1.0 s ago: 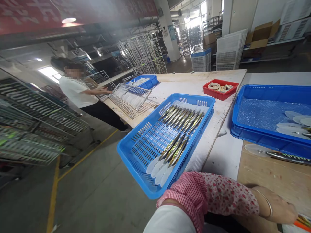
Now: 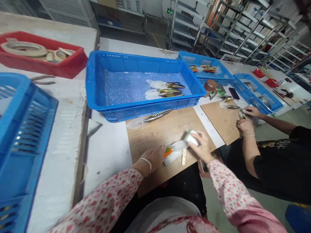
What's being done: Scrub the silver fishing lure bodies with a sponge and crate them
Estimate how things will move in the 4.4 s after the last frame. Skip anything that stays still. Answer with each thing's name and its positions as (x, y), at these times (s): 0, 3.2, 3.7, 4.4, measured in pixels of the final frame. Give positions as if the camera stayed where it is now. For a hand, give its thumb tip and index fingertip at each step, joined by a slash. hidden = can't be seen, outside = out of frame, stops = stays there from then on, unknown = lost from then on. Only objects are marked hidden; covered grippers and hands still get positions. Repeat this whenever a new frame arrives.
silver striped fishing lure with clear lip: (154, 117) (154, 117) (157, 118) (154, 136)
white sponge block: (192, 138) (193, 133) stops
left hand: (163, 155)/(163, 152) (52, 146)/(66, 136) (151, 128)/(154, 129) (150, 137)/(156, 135)
right hand: (190, 143)/(191, 136) (189, 136)/(192, 130) stops

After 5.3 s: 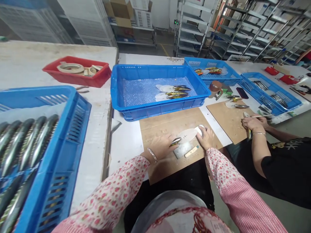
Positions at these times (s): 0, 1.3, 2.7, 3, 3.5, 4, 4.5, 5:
silver striped fishing lure with clear lip: (173, 142) (161, 149) (162, 137) stops
small scraper with cream handle: (191, 151) (203, 137) (185, 146) (182, 147) stops
left hand: (178, 146)/(174, 141) (168, 149)/(169, 147) (166, 137)/(165, 139) stops
right hand: (197, 132)/(199, 127) (199, 142)/(201, 139) (178, 145)/(180, 147) (175, 147)/(178, 148) stops

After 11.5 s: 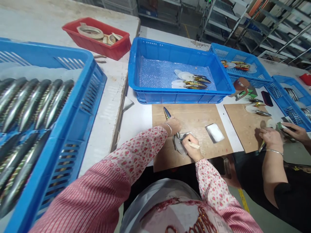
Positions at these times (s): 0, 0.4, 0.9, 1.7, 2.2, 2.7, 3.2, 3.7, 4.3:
silver striped fishing lure with clear lip: (174, 127) (174, 127) (172, 128) (173, 143) stops
white sponge block: (215, 133) (215, 133) (215, 133) (211, 130) (187, 136) (189, 141) (184, 133) (187, 136) (182, 131)
small scraper with cream handle: (193, 145) (192, 144) (203, 140) (202, 145) stops
left hand: (176, 129)/(175, 130) (176, 129)/(176, 130) (175, 128)/(174, 130) (173, 147)/(173, 141) (173, 145)/(173, 146) stops
right hand: (184, 140)/(185, 144) (183, 140)/(185, 145) (195, 134)/(195, 139) (206, 135)/(210, 127) (185, 145)/(185, 136) (185, 144)/(184, 136) (185, 144)/(183, 136) (184, 142)/(182, 135) (184, 141)/(182, 134)

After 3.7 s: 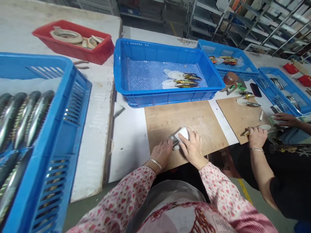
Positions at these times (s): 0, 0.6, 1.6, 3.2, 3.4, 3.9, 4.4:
white sponge block: (182, 135) (177, 131) (191, 136) (187, 133) (190, 129) (182, 133) (185, 133)
left hand: (169, 146)/(170, 146) (169, 145)/(170, 145) (172, 148)/(171, 144) (175, 151)/(173, 148) (176, 151)/(174, 148) (172, 147)/(175, 142) (171, 150)/(171, 147)
right hand: (180, 141)/(178, 134) (180, 141)/(178, 134) (190, 138)/(193, 130) (186, 132)/(188, 125) (187, 130)/(190, 123) (182, 132)/(185, 125) (180, 134)/(185, 125)

